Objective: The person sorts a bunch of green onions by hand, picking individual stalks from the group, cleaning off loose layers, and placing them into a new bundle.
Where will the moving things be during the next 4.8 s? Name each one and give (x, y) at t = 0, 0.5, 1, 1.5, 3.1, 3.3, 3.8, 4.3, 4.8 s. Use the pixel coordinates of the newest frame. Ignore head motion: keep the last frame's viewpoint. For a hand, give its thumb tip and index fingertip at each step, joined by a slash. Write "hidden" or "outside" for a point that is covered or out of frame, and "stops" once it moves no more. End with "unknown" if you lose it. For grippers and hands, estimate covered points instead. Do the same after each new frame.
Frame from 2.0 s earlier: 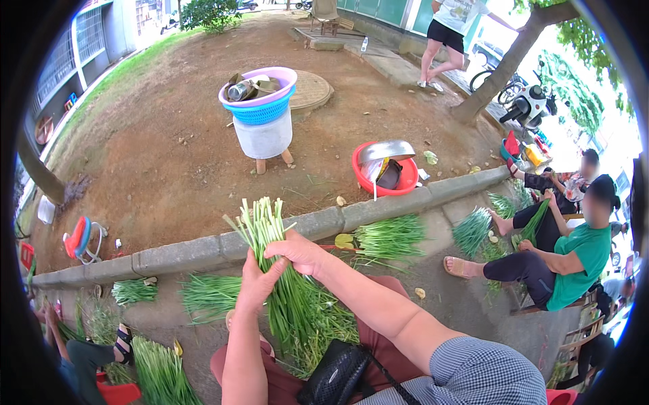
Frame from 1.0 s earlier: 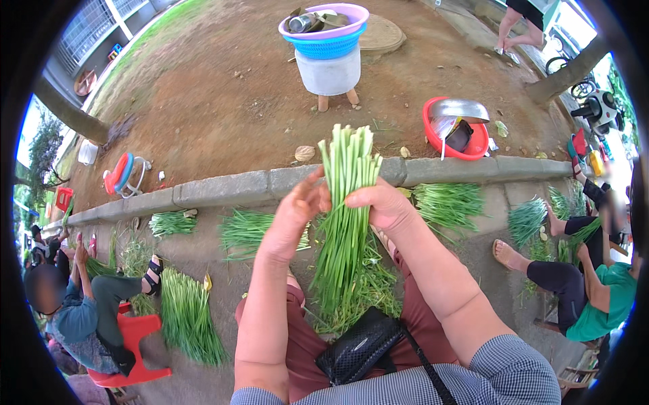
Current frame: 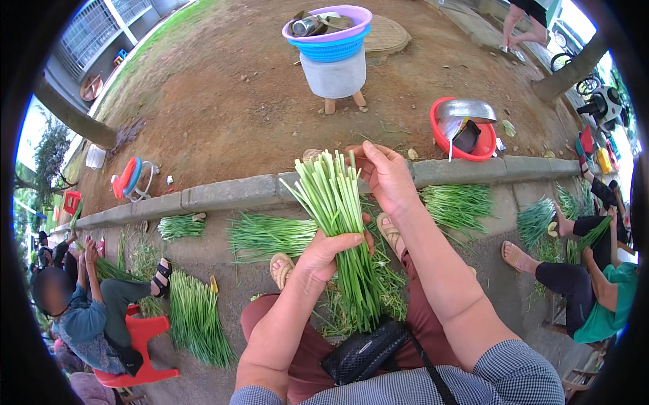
bunch of green onions: (345, 231) (341, 229) (345, 234) (322, 221) (317, 216) (316, 215) (321, 217) (321, 217) (314, 217)
smaller bundle of green onions: hidden hidden hidden hidden (385, 161) (383, 160) (359, 189) (350, 192) (366, 185)
left hand: (362, 237)/(366, 218) (360, 236)/(358, 213) (363, 250)/(369, 226) (341, 214)/(331, 196) (334, 210)/(325, 199) (335, 210)/(325, 198) (338, 212)/(332, 199) (338, 212)/(332, 195) (329, 209)/(323, 201)
right hand: (369, 142)/(356, 147) (342, 170)/(341, 173) (449, 123)/(443, 123) (322, 191)/(329, 187) (381, 142)/(370, 147) (370, 144)/(362, 152) (358, 156)/(349, 168) (325, 184)/(329, 185) (368, 148)/(362, 161)

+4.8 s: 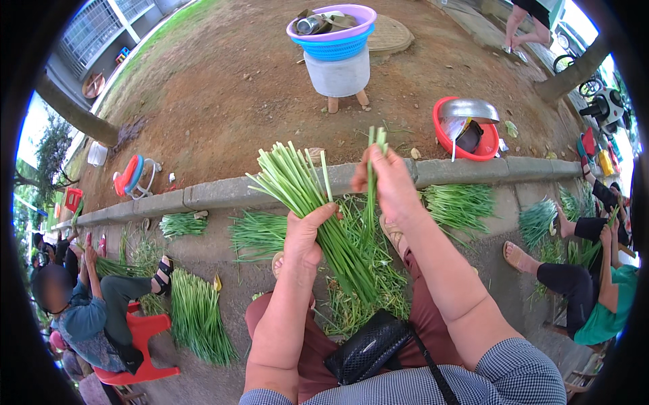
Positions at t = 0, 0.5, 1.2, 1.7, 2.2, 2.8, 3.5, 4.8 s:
smaller bundle of green onions: (372, 182) (360, 184) (374, 178) (354, 197) (392, 170) (370, 188) (395, 169) (386, 174)
right hand: (374, 144)/(368, 158) (352, 157)/(350, 172) (369, 145)/(365, 154) (334, 171)/(331, 183) (369, 146)/(373, 148) (341, 165)/(344, 168) (394, 127)/(385, 141) (387, 132)/(381, 140)

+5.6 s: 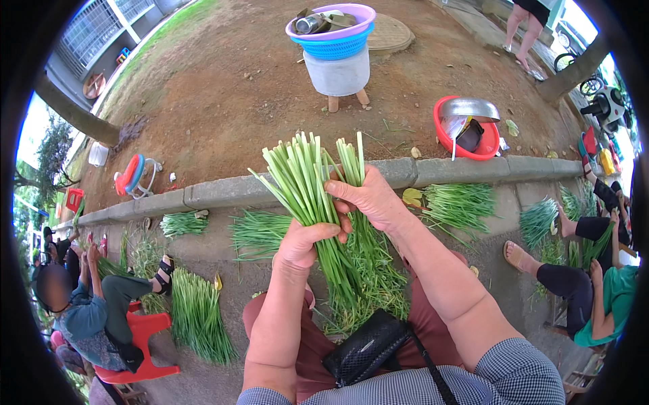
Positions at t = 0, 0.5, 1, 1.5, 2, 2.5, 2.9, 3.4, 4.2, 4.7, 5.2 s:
bunch of green onions: (320, 216) (310, 212) (315, 209) (322, 211) (309, 209) (315, 213) (312, 213) (317, 213) (322, 215) (321, 216) (284, 211)
smaller bundle of green onions: (358, 197) (393, 170) (360, 195) (360, 193) (402, 162) (362, 196) (379, 181) (367, 189) (362, 196) (377, 180) (439, 151)
left hand: (336, 227)/(342, 205) (325, 207)/(323, 196) (334, 214)/(330, 199) (342, 213)/(337, 198) (330, 210)/(324, 198) (336, 209)/(334, 195) (329, 206)/(325, 199) (338, 212)/(335, 200) (345, 219)/(341, 205) (345, 221)/(342, 204) (305, 212)/(300, 195)
right hand: (331, 181)/(332, 183) (393, 127)/(389, 138) (333, 171)/(338, 169) (343, 161)/(343, 169) (373, 145)/(379, 145) (334, 178)/(336, 178) (366, 143)/(358, 149) (340, 170)/(344, 166) (338, 170)/(339, 170) (373, 138)/(368, 143) (474, 113)/(470, 120)

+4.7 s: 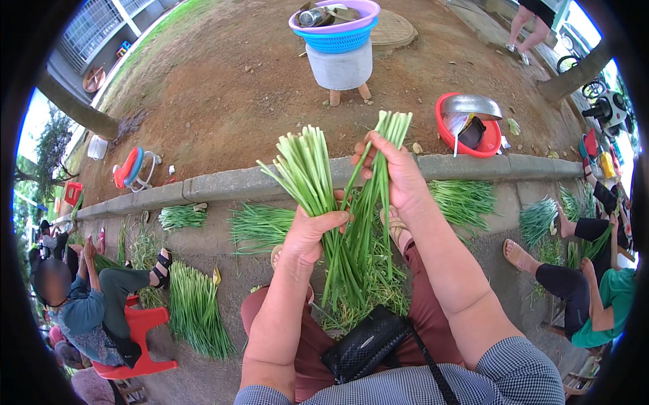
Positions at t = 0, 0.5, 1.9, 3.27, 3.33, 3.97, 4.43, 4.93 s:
bunch of green onions: (322, 210) (284, 204) (286, 204) (316, 208) stops
smaller bundle of green onions: (380, 174) (442, 146) (406, 161) (357, 189) (358, 190) (356, 193) (355, 193) (349, 193)
left hand: (347, 215)/(344, 197) (306, 205)/(301, 188) (306, 212)/(311, 193) (331, 199)/(330, 197) (336, 199)/(335, 197) (339, 209)/(339, 201) (327, 198)/(328, 194) (335, 199)/(328, 188)
right hand: (376, 131)/(371, 137) (477, 109)/(473, 116) (397, 123)/(395, 127) (342, 157)/(346, 159) (336, 163)/(337, 164) (328, 180)/(331, 176) (330, 171)/(332, 172) (332, 165)/(330, 171)

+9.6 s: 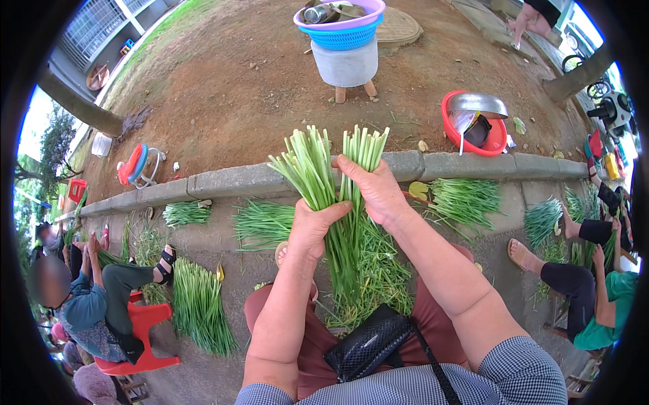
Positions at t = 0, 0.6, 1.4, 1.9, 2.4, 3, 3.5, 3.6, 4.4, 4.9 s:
bunch of green onions: (324, 205) (321, 211) (299, 204) (322, 207) (320, 208) (304, 204) (278, 195) (274, 193) (274, 195) (328, 207)
smaller bundle of green onions: (353, 188) (364, 186) (397, 164) (357, 190) (355, 188) (371, 177) (349, 217) (343, 228) (350, 219) (366, 185)
left hand: (348, 204)/(341, 189) (343, 221)/(345, 212) (316, 194)/(312, 192) (347, 204)/(341, 184) (345, 207)/(341, 189) (326, 191)/(324, 196) (301, 181)/(300, 166) (295, 179)/(296, 162) (296, 182)/(306, 177) (345, 197)/(354, 203)
right hand: (342, 158)/(339, 156) (346, 154)/(338, 156) (396, 122)/(386, 123) (337, 160)/(337, 165) (340, 159)/(334, 161) (358, 145)/(357, 148) (326, 206)/(324, 206) (319, 221)/(317, 221) (324, 207)/(328, 204) (348, 158)/(347, 151)

